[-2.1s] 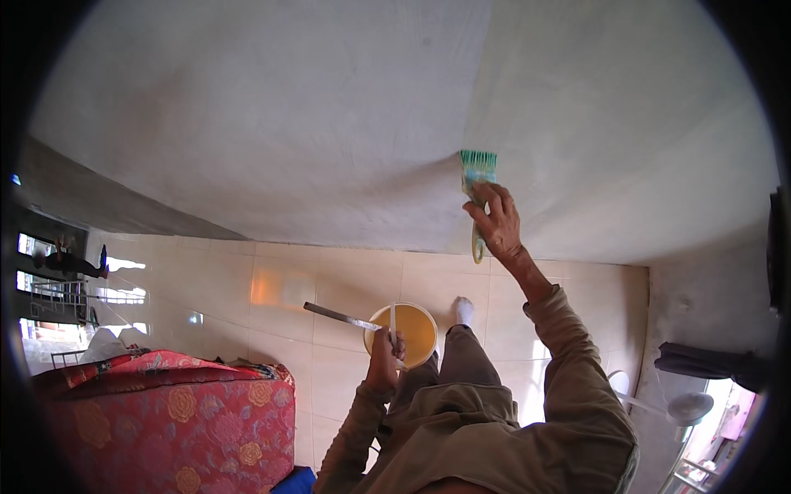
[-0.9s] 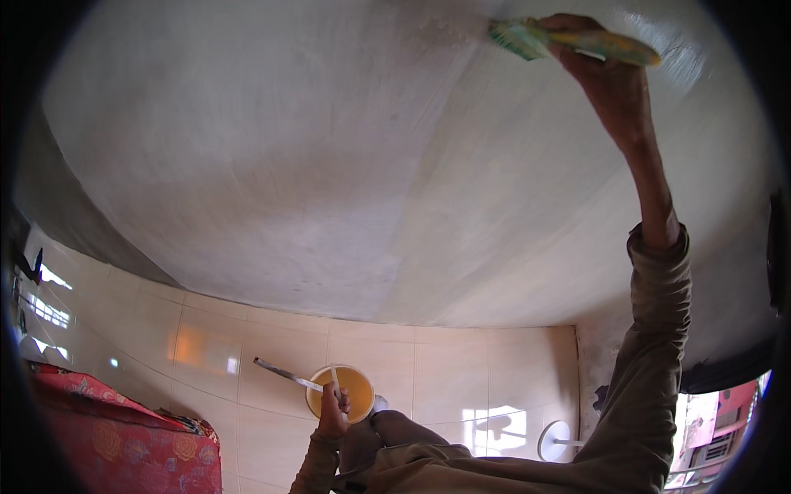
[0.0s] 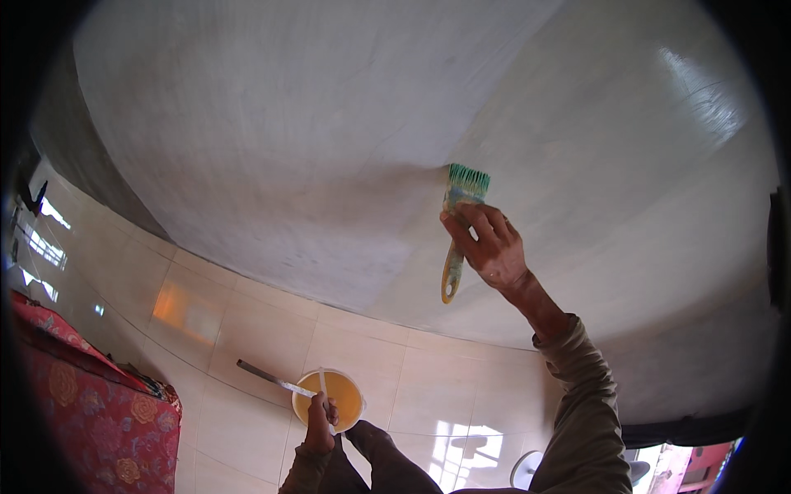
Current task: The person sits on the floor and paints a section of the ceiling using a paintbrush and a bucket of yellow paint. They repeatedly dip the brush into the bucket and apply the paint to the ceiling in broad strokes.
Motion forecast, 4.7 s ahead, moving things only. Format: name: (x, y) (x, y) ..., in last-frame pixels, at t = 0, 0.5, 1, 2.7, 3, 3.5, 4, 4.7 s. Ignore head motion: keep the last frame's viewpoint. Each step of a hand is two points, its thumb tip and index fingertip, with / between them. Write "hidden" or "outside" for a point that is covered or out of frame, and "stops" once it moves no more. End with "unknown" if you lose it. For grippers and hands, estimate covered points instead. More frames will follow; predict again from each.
green-bristled paintbrush with yellow handle: (460, 225) (530, 187) hidden (610, 111) (685, 29) hidden (515, 230) (398, 297)
white bucket of yellow paint: (328, 400) (324, 411) (316, 409) hidden hidden (316, 402) (322, 399) (310, 377)
flat metal stirring stick: (277, 380) (276, 387) (268, 383) hidden hidden (257, 366) (267, 359) (276, 351)
left hand: (318, 392)/(331, 403) (319, 402)/(323, 396) (307, 399)/(313, 396) (312, 378)/(323, 370) (315, 385)/(328, 377) (304, 380)/(316, 397) (309, 384)/(318, 394) (302, 366)/(309, 374)
right hand: (460, 235)/(449, 215) (527, 192)/(522, 169) unknown

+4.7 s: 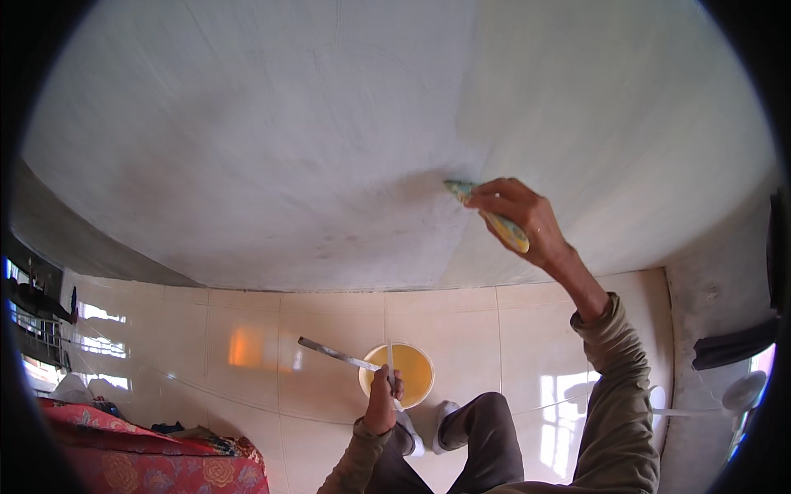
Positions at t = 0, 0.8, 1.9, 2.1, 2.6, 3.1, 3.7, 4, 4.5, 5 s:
green-bristled paintbrush with yellow handle: (487, 211) (436, 238) (464, 116) outside (451, 129) (473, 145) (448, 214) (488, 59) (468, 151) (438, 306)
white bucket of yellow paint: (397, 375) (381, 358) stops
flat metal stirring stick: (342, 357) (337, 342) (341, 334) stops
left hand: (382, 365)/(395, 373) (369, 341)/(380, 350) stops
right hand: (488, 220)/(475, 202) (433, 237)/(424, 232) (455, 125)/(447, 115) outside (456, 129)/(436, 122) (468, 147)/(460, 136) (451, 215)/(440, 209) (483, 64)/(474, 49) (466, 152)/(452, 143) (434, 305)/(436, 299)

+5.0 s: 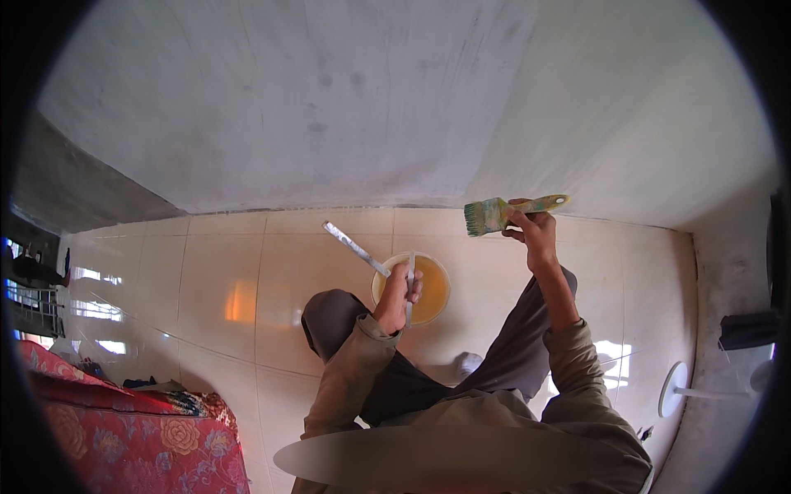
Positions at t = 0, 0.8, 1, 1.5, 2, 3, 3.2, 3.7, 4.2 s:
green-bristled paintbrush with yellow handle: (514, 211) (443, 272) (456, 271) (464, 269) (466, 273) (452, 225) (459, 242) (438, 270) (450, 264)
left hand: (405, 261)/(416, 272) (390, 261)/(396, 268) (388, 264)/(390, 270) (364, 255)/(347, 260) (371, 250)/(363, 250) (376, 242)/(371, 246) (378, 242)/(374, 244) (378, 246)/(372, 247) (371, 245)/(370, 250)
right hand: (511, 207)/(510, 204) (438, 274)/(441, 268) (450, 271)/(453, 266) (465, 270)/(466, 263) (467, 274)/(468, 267) (444, 229)/(445, 220) (452, 247)/(454, 235) (436, 272)/(437, 265) (449, 267)/(449, 260)

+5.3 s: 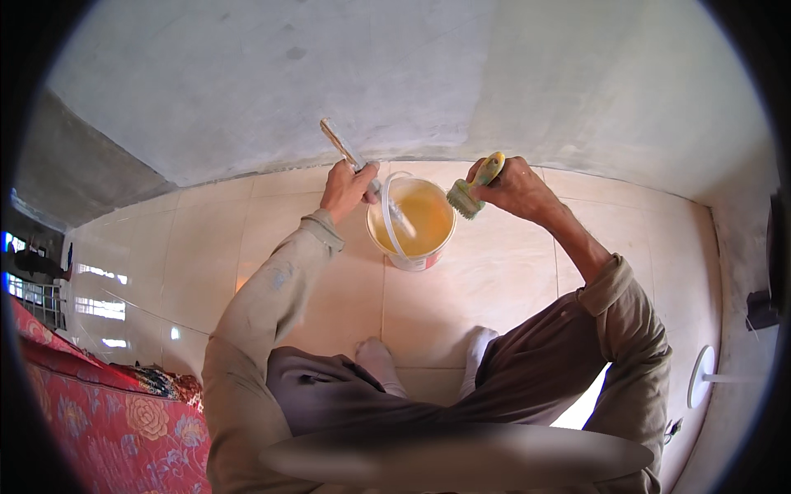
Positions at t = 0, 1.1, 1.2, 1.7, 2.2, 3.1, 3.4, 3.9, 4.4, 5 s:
flat metal stirring stick: (368, 178) (368, 176) (369, 173) (370, 174) (370, 173) (370, 178) (358, 169) (360, 168) (364, 178) (351, 169)
left hand: (377, 165)/(374, 176) (379, 165)/(378, 176) (380, 161)/(377, 171) (376, 160)/(373, 177) (376, 160)/(373, 175) (381, 167)/(377, 183) (367, 158)/(360, 175) (370, 157)/(367, 171) (373, 165)/(371, 178) (364, 161)/(355, 164)

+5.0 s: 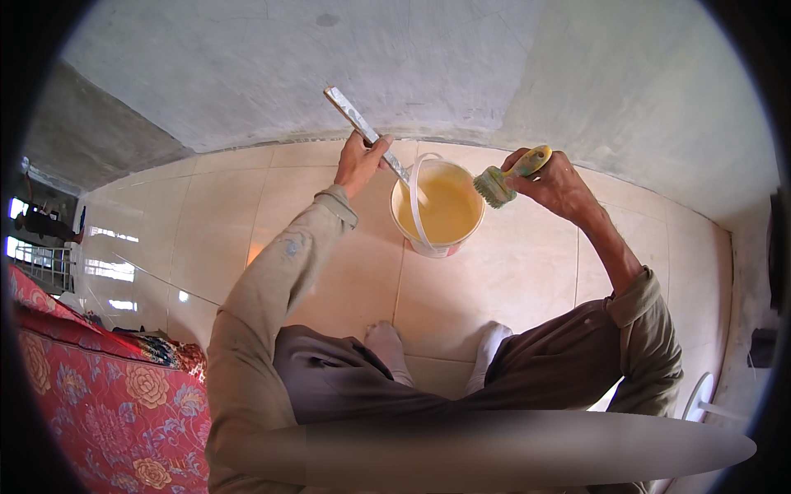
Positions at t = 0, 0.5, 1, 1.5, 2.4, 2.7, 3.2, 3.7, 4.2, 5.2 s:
green-bristled paintbrush with yellow handle: (512, 175) (513, 173) (508, 174) (502, 173) (454, 206) (444, 213) (447, 209) (453, 201) (491, 212) (537, 58)
white bucket of yellow paint: (438, 206) (438, 206) (438, 206) (439, 207) (427, 202) (430, 200) (428, 201) (429, 195) (440, 201) (418, 199)
flat metal stirring stick: (377, 144) (379, 153) (382, 166) (382, 164) (370, 158) (368, 158) (367, 158) (365, 154) (368, 159) (366, 164)
left hand: (391, 137)/(381, 139) (389, 152)/(377, 161) (414, 201)/(394, 204) (402, 178)/(402, 186) (414, 166)/(418, 178) (418, 163)/(422, 175) (417, 161)/(422, 174) (417, 157)/(426, 171) (426, 163)/(432, 177) (452, 178)/(452, 193)
right hand: (514, 181)/(511, 172) (514, 179)/(512, 171) (509, 179)/(506, 170) (502, 177)/(501, 169) (460, 213)/(451, 204) (445, 218)/(442, 213) (450, 214)/(445, 206) (459, 206)/(454, 198) (509, 205)/(498, 208) (542, 64)/(524, 45)

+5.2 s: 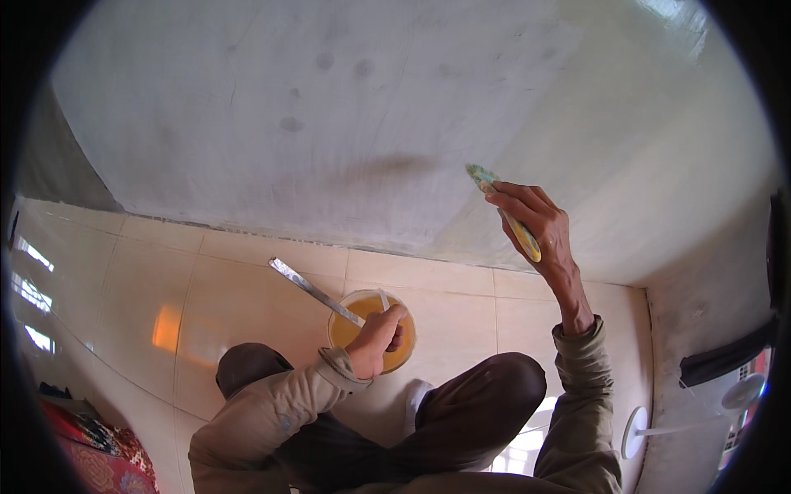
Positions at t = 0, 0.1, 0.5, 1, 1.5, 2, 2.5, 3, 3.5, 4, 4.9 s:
green-bristled paintbrush with yellow handle: (503, 207) (502, 200) (522, 161) (479, 203) (555, 114) (512, 160) (528, 106) (601, 1) (570, 48) (518, 121) (473, 177)
white bucket of yellow paint: (371, 332) (371, 331) (373, 329) (376, 336) (373, 350) (364, 352) (361, 358) (356, 356) (351, 356) (351, 353) (346, 346)
flat metal stirring stick: (320, 295) (321, 294) (318, 293) (315, 291) (313, 295) (305, 295) (301, 293) (298, 293) (296, 291) stops
left hand: (401, 308)/(400, 321) (403, 307)/(402, 320) (395, 308)/(392, 318) (397, 309)/(392, 323) (393, 324)/(385, 336) (385, 326)/(375, 337) (381, 331)/(373, 341) (378, 333)/(370, 342) (376, 332)/(367, 341) (375, 332)/(366, 341) (371, 327)/(360, 341)
right hand: (505, 211)/(495, 196) (504, 205)/(494, 189) (522, 166)/(513, 149) (483, 216)/(474, 202) (548, 128)/(542, 105) (512, 166)/(503, 147) (526, 121)/(520, 94) (590, 7)/outside (563, 55)/(555, 34) (520, 123)/(511, 98) (471, 191)/(460, 169)

